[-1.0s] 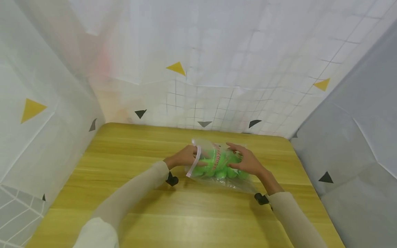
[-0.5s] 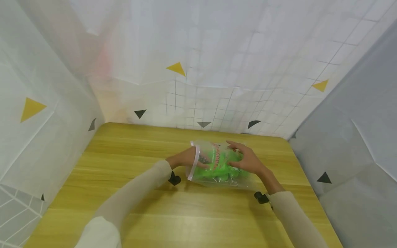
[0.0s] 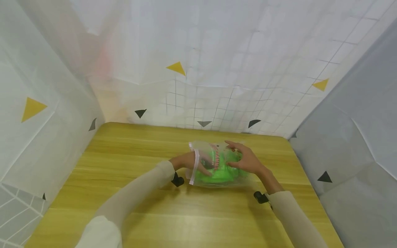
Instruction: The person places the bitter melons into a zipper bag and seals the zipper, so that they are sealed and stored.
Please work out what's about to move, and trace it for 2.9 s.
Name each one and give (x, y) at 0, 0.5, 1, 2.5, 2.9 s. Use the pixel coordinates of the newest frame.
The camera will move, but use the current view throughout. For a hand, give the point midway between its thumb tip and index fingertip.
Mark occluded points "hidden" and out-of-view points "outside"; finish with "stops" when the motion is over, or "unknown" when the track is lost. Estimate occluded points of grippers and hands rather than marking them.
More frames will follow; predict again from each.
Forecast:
left hand: (217, 173) (216, 170) (214, 173) (193, 154) (193, 164)
right hand: (230, 153) (231, 151) (231, 152) (228, 160) (231, 143)

